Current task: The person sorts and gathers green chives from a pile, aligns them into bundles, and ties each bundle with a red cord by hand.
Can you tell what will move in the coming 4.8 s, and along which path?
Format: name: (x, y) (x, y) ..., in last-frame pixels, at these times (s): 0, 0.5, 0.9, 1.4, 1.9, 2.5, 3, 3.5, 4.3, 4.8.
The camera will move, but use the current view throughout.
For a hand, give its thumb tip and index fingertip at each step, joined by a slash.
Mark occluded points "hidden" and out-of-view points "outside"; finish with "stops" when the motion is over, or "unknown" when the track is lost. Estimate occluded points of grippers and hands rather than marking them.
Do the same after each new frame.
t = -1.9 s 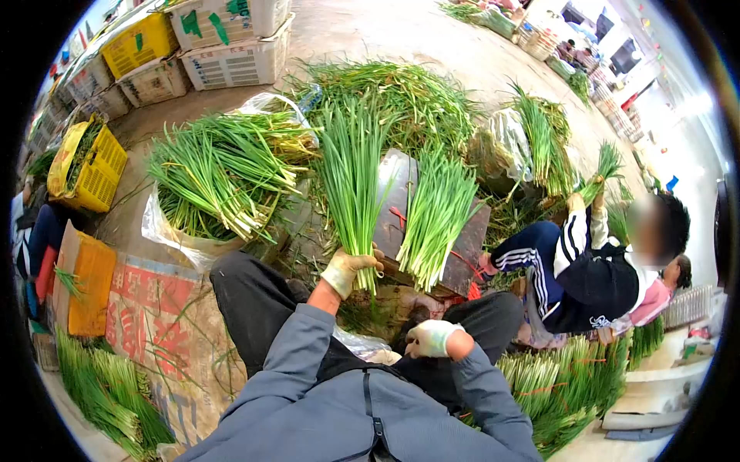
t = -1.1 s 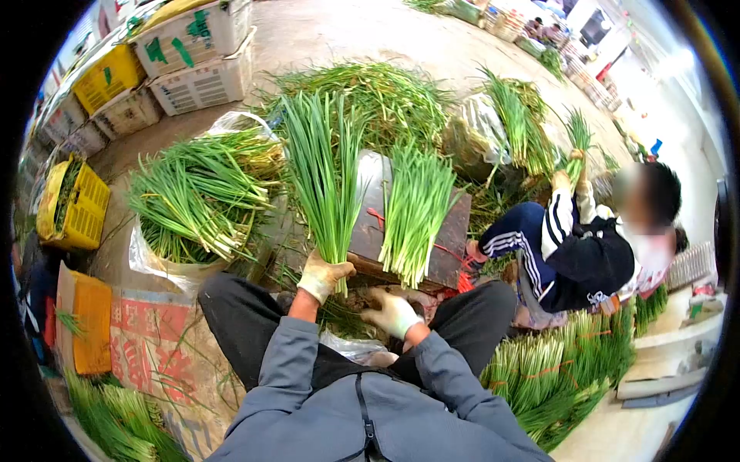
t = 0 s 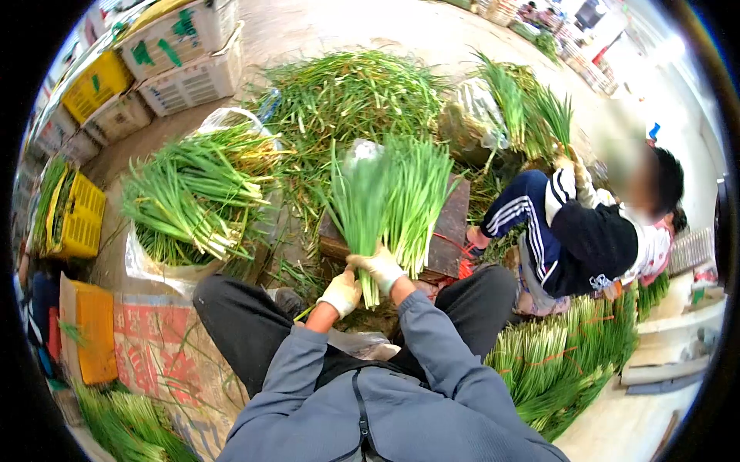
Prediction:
bunch of green chives: (363, 219) (346, 233) (428, 188) (421, 192) (404, 193) stops
bunch of green chives: hidden hidden hidden hidden (163, 206) (167, 206) (163, 202) (147, 221) (99, 273) (115, 286)
left hand: (361, 281)/(355, 266) (351, 245)/(357, 220) (366, 214)/(368, 199) (352, 255)/(351, 256) (218, 259)/(211, 248) (198, 244)/(195, 247) (209, 242)/(202, 245) (200, 235)/(204, 238) (136, 310)/(144, 288) (147, 323)/(159, 291)
right hand: (352, 259)/(359, 245) (366, 295)/(378, 258) (418, 224)/(449, 209) (408, 220)/(437, 214) (240, 232)/(245, 222) (205, 217)/(207, 207) (215, 241)/(224, 218) (211, 272)/(206, 240) (219, 229)/(204, 216) (187, 282)/(168, 261)

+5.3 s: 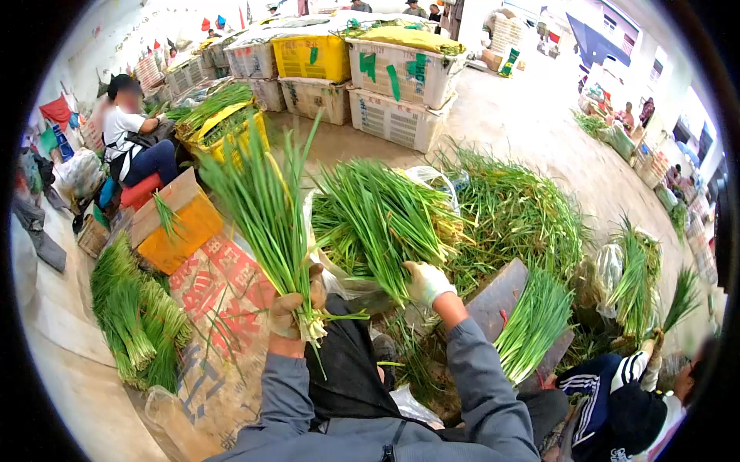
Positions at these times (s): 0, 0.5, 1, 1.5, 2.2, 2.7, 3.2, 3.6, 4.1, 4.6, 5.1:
bunch of green chives: (272, 231) (367, 240) (379, 246) (368, 248) (430, 208) (542, 263) (557, 294) (571, 316) (572, 335) (577, 346) (581, 353)
left hand: (296, 299)/(317, 270) (370, 319)/(380, 291) (380, 319)/(388, 289) (385, 296)/(393, 284) (428, 315)/(423, 280) (442, 347)/(438, 328) (455, 339)/(453, 310) (471, 365)/(464, 358) (481, 373)/(496, 362) (474, 371)/(476, 367) (506, 373)/(506, 368)
right hand: (403, 286)/(403, 271) (395, 274)/(392, 272) (407, 282)/(406, 280) (451, 317)/(451, 313) (437, 323)/(451, 285) (521, 272)/(524, 253) (547, 295)/(545, 272) (563, 309)/(560, 288) (563, 321)/(562, 305) (582, 334)/(581, 317) (589, 339)/(586, 319)

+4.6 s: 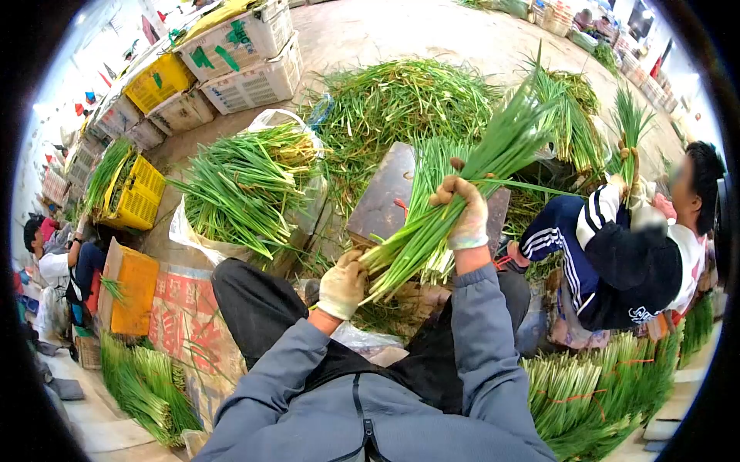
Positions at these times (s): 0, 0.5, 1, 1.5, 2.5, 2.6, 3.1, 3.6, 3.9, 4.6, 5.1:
bunch of green chives: (457, 199) (462, 204) (454, 210) (464, 203) (339, 204) (341, 203) (309, 209) (265, 196) (262, 193) (261, 180) (263, 181)
yellowed chive leaf: hidden hidden hidden hidden (338, 207) (332, 210) (346, 232) (446, 261) hidden hidden hidden
left hand: (361, 279)/(362, 273) (385, 267)/(388, 262) (379, 289)/(387, 258) (362, 318)/(363, 311) (351, 255)/(364, 230) (349, 256)/(363, 231) (317, 230)/(333, 213) (285, 208)/(289, 187) (287, 207)/(287, 187) (299, 220)/(302, 193) (293, 224)/(296, 196)
right hand: (459, 181)/(453, 161) (476, 183)/(460, 161) (472, 175)/(464, 159) (490, 172)/(484, 157) (357, 207)/(361, 184) (349, 204)/(350, 191) (396, 166)/(393, 159) (578, 251)/(571, 243) (457, 268)/(449, 266) (347, 263)/(350, 246) (341, 270)/(349, 261)

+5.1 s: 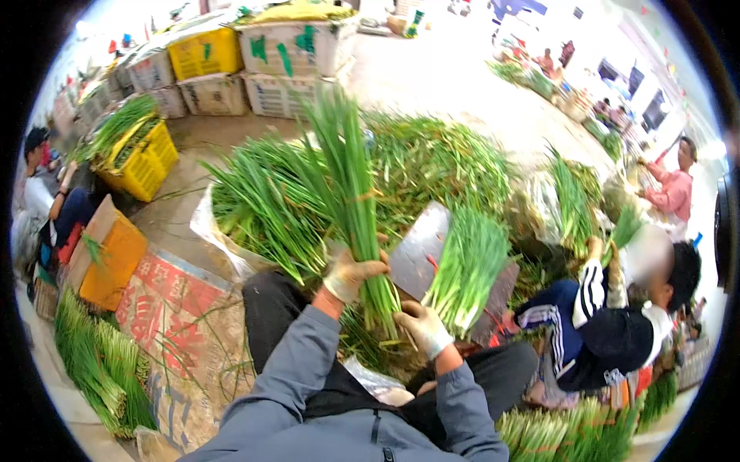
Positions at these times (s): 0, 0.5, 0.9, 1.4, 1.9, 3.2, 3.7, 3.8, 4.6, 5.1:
bunch of green chives: (356, 214) (349, 235) (326, 218) (301, 223) (305, 234) (313, 235) (306, 208) (312, 207) (332, 237) (343, 234)
left hand: (383, 266)/(381, 238) (373, 258)/(380, 241) (349, 238)/(355, 239) (327, 228)/(323, 213) (324, 229)/(314, 219) (331, 235)/(325, 213) (355, 246)/(349, 222) (360, 250)/(352, 222) (352, 246)/(363, 234) (369, 257)/(363, 226)
right hand: (399, 315)/(401, 307) (396, 299)/(399, 288) (389, 327)/(389, 325) (409, 311)/(412, 302) (361, 307)/(373, 303) (409, 285)/(408, 285) (392, 298)/(398, 283) (389, 299)/(395, 283) (383, 298)/(387, 287) (388, 292)/(392, 285)

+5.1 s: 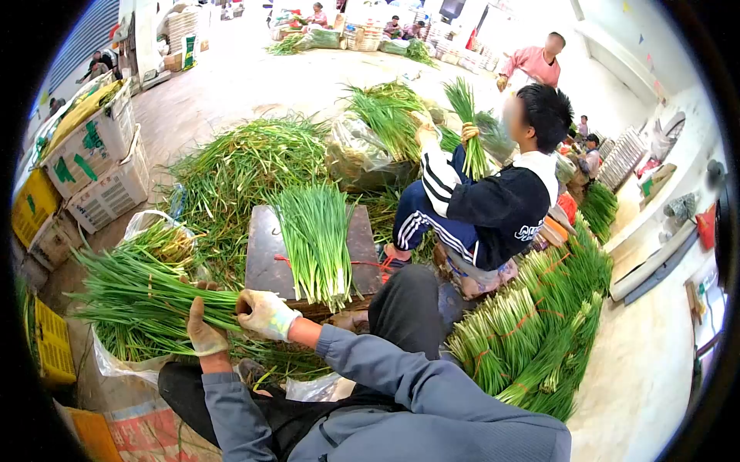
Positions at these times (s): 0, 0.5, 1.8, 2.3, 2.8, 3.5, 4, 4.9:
bunch of green chives: (173, 298) (182, 303) (218, 258) (237, 277) (223, 267) (220, 274) (218, 281) (198, 291)
left hand: (200, 302)/(186, 279) (199, 301)/(197, 281) (250, 315)/(247, 294) (259, 303)/(260, 295) (235, 282)/(244, 270) (229, 280)/(238, 268) (239, 283)/(241, 279) (213, 279)/(215, 277)
right hand: (240, 317)/(240, 309) (243, 313)/(237, 306) (200, 90)/(195, 86) (187, 47)/(186, 42) (231, 166)/(230, 152) (248, 330)/(257, 315) (262, 324)/(266, 324) (292, 331)/(302, 327)

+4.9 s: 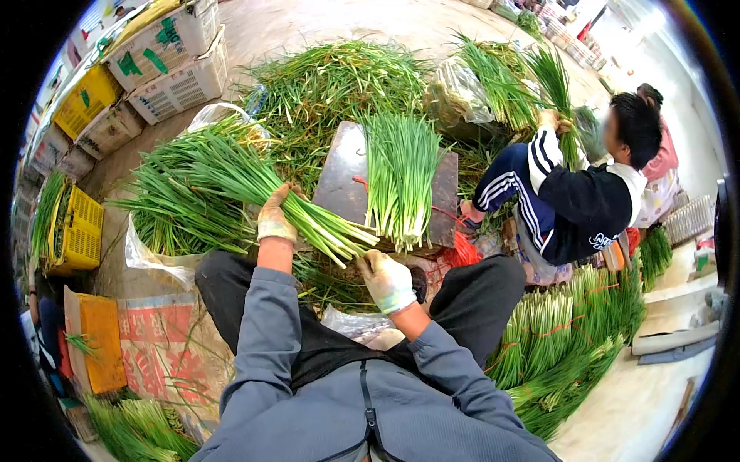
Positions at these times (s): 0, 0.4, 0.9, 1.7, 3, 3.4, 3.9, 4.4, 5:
bunch of green chives: (264, 194) (259, 193) (270, 192) (257, 193) (228, 214) (233, 209) (242, 207) (249, 207) (269, 205)
left hand: (285, 184)/(288, 183) (275, 182)/(278, 181) (281, 185)/(284, 181) (284, 188)/(277, 184) (215, 207)/(230, 169) (218, 206)/(229, 167) (238, 209)/(249, 170) (245, 211)/(261, 171) (266, 206)/(282, 168)
right hand: (358, 262)/(369, 260) (379, 294)/(382, 283) (372, 271)/(370, 274) (360, 263)/(359, 265) (367, 271)/(367, 265) (397, 259)/(386, 239) (370, 236)/(360, 229) (343, 255)/(343, 249) (335, 254)/(333, 248)

